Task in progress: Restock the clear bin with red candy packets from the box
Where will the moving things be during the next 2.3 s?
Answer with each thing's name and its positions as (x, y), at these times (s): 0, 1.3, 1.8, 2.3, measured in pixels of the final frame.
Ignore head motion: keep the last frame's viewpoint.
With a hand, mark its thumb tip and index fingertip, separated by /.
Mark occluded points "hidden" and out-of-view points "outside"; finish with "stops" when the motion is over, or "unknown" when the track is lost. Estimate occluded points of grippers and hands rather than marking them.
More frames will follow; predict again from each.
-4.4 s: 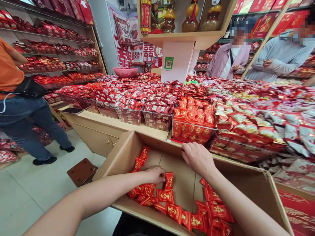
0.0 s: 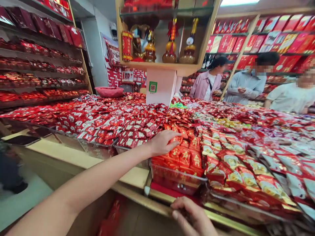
left hand: (177, 147)/(181, 140) outside unknown
right hand: (173, 214)/(172, 217) (176, 206)/(175, 206) (177, 199)/(177, 201) (193, 189)/(180, 199)

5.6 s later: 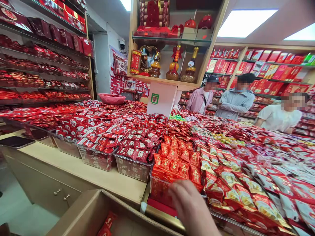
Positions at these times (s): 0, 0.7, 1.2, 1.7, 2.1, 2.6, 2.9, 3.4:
red candy packet: hidden (172, 151) (161, 198) (168, 190) (155, 149) (159, 149) stops
right hand: (171, 189)/(166, 188) (174, 154)/(171, 151) (160, 196)/(157, 194) (172, 198)/(172, 191) (173, 195)/(169, 191) (173, 177)/(168, 174) (172, 151)/(169, 150) (170, 153)/(171, 150)

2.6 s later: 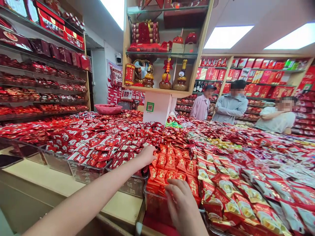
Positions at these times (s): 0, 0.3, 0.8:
left hand: (155, 157)/(156, 153) (152, 163)/(156, 161) (156, 163)/(156, 164)
right hand: (169, 191)/(164, 188) (168, 162)/(165, 160) (166, 163)/(168, 160)

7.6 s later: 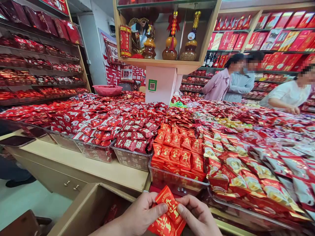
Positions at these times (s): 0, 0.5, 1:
red candy packet: (170, 205) (172, 191) (172, 126)
red candy packet: (162, 226) (151, 197) (151, 199)
left hand: (169, 206)/(171, 214) (153, 178)/(155, 185) (153, 184)/(156, 188)
right hand: (178, 206)/(175, 206) (180, 193)/(184, 196) (172, 126)/(172, 128)

